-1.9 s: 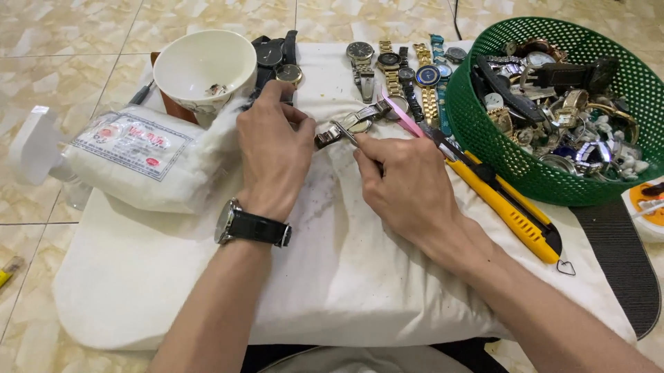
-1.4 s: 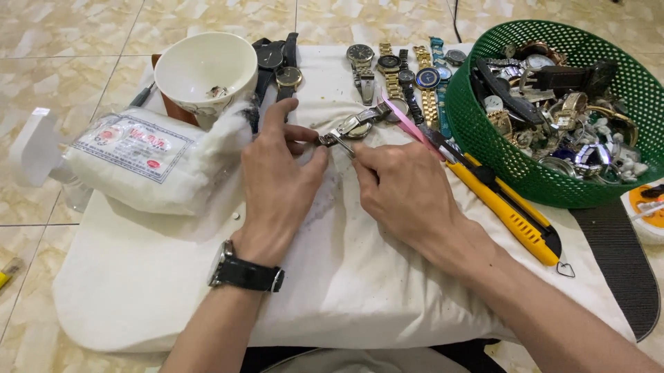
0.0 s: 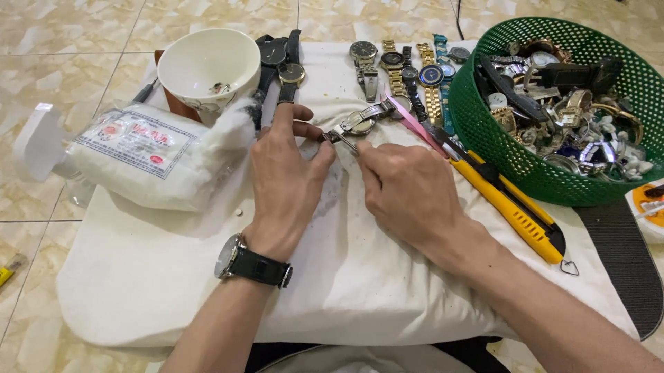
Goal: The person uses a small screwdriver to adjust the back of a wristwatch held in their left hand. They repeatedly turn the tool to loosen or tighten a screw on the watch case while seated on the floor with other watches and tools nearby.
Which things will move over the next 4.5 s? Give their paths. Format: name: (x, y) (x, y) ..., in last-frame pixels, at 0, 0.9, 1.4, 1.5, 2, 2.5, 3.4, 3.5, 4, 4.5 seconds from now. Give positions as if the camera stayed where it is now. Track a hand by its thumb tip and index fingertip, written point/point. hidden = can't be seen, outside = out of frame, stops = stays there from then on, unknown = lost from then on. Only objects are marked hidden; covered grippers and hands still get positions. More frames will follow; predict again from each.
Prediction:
silver metal-band wristwatch: (359, 122) (345, 126) stops
small metal screwdriver: (350, 145) (361, 133) (378, 130) (355, 142) (372, 130) (367, 137) (367, 137) (366, 137) (369, 133) (372, 133)
left hand: (326, 148)/(312, 117) (330, 125)/(307, 79) (341, 140)/(319, 103) (342, 141)/(321, 101) (345, 137)/(327, 98) (347, 132)/(329, 92) (341, 135)/(323, 93) (340, 135)/(324, 94) (340, 137)/(326, 99) (343, 135)/(325, 93)
right hand: (363, 152)/(364, 175) (374, 148)/(361, 148) (382, 137)/(371, 158) (364, 151)/(361, 167) (386, 144)/(373, 134) (380, 145)/(371, 155) (377, 144)/(387, 178) (378, 146)/(384, 177) (385, 145)/(371, 155) (387, 146)/(372, 145)

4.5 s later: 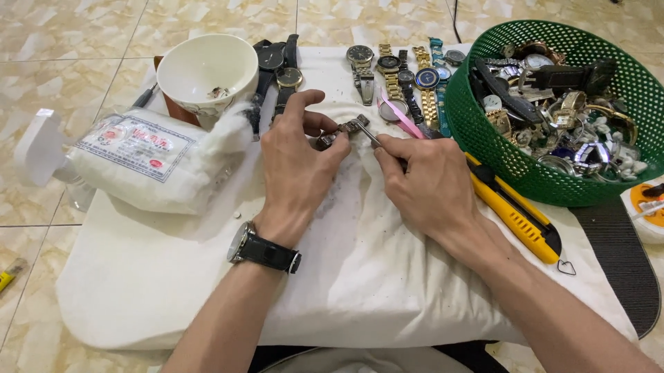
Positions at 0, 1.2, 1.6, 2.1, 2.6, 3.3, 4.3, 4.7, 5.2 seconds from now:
left hand: (342, 138)/(324, 98) (355, 132)/(328, 94) (352, 125)/(332, 99) (351, 131)/(330, 100) (349, 133)/(326, 100) (350, 137)/(326, 100) stops
right hand: (386, 148)/(371, 148) (384, 153)/(368, 137) (383, 152)/(367, 138) (385, 151)/(368, 142) (389, 155)/(371, 150) (379, 147)/(375, 168) (377, 144)/(372, 163) (377, 142)/(373, 168) (376, 149)/(369, 160)

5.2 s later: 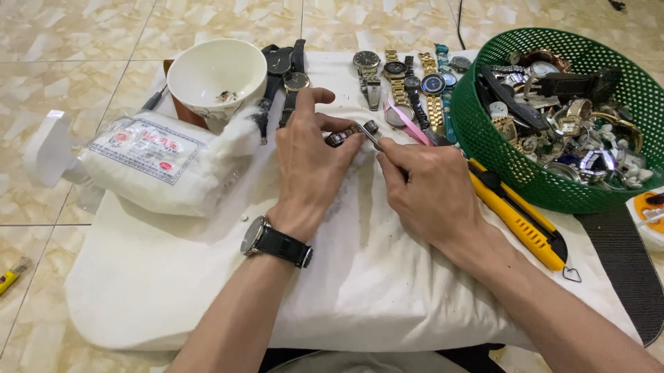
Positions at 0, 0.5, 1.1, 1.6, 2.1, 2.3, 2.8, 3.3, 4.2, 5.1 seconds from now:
left hand: (359, 138)/(332, 98) (364, 125)/(326, 87) (359, 134)/(334, 110) (346, 139)/(332, 107) (343, 133)/(319, 92) (342, 128)/(312, 84) (353, 126)/(322, 90) (355, 132)/(329, 109) stops
right hand: (381, 150)/(374, 161) (388, 148)/(376, 163) (383, 147)/(369, 146) (378, 150)/(363, 152) (376, 150)/(365, 157) (378, 147)/(370, 154) (378, 152)/(365, 166) (388, 147)/(372, 160) (385, 151)/(368, 154) (387, 150)/(366, 150)

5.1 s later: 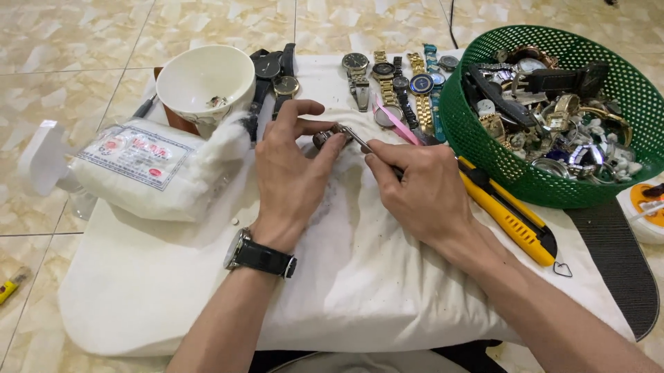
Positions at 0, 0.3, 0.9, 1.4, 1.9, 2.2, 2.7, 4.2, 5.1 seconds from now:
left hand: (343, 139)/(323, 113) (341, 139)/(323, 113) (343, 139)/(322, 112) (344, 141)/(322, 115) (343, 141)/(322, 110) (345, 142)/(326, 114) (346, 132)/(336, 119) stops
right hand: (378, 153)/(358, 154) (377, 154)/(359, 152) (375, 154)/(363, 169) (369, 153)/(356, 163) (372, 151)/(357, 151) (374, 151)/(363, 148) (373, 147)/(364, 141) (375, 149)/(361, 145) (379, 151)/(366, 151)

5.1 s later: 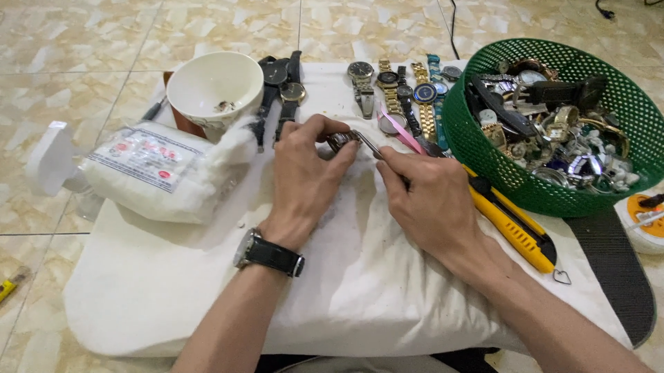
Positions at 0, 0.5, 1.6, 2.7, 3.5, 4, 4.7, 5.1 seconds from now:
silver metal-band wristwatch: (339, 140) (337, 137) (335, 135) (340, 133) (325, 97) (343, 142) (351, 146) (351, 147)
small metal screwdriver: (371, 147) (372, 146) (371, 143) (382, 138) (391, 133) (390, 133) (391, 147) (391, 145)
left hand: (354, 146)/(345, 130) (355, 143)/(343, 130) (354, 141)/(343, 127) (361, 129)/(353, 123) (350, 96)/(337, 83) (356, 149)/(348, 136) (371, 141)/(359, 137) (370, 149)/(357, 142)
right hand: (386, 159)/(374, 159) (388, 163)/(376, 159) (387, 155)/(372, 155) (394, 155)/(386, 141) (400, 153)/(391, 136) (401, 150)/(392, 135) (403, 160)/(393, 156) (403, 161)/(395, 158)

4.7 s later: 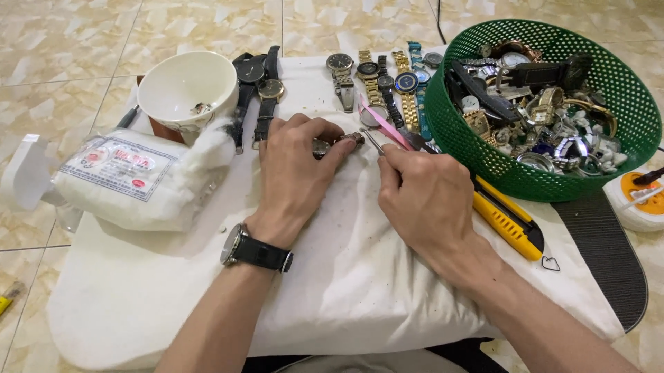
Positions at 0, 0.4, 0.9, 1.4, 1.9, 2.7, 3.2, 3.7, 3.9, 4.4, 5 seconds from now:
left hand: (354, 140)/(343, 136) (354, 148)/(341, 140) (354, 148)/(346, 143) (351, 145)/(343, 142) (350, 149)/(343, 142) stops
right hand: (387, 157)/(378, 153) (387, 158)/(380, 155) (386, 160)/(382, 182) (380, 163)/(377, 170) (379, 160)/(374, 175) (375, 159)/(371, 166) (378, 161)/(373, 166) (379, 162)/(376, 179) (380, 159)/(380, 179) (383, 162)/(382, 186) (382, 157)/(386, 189)

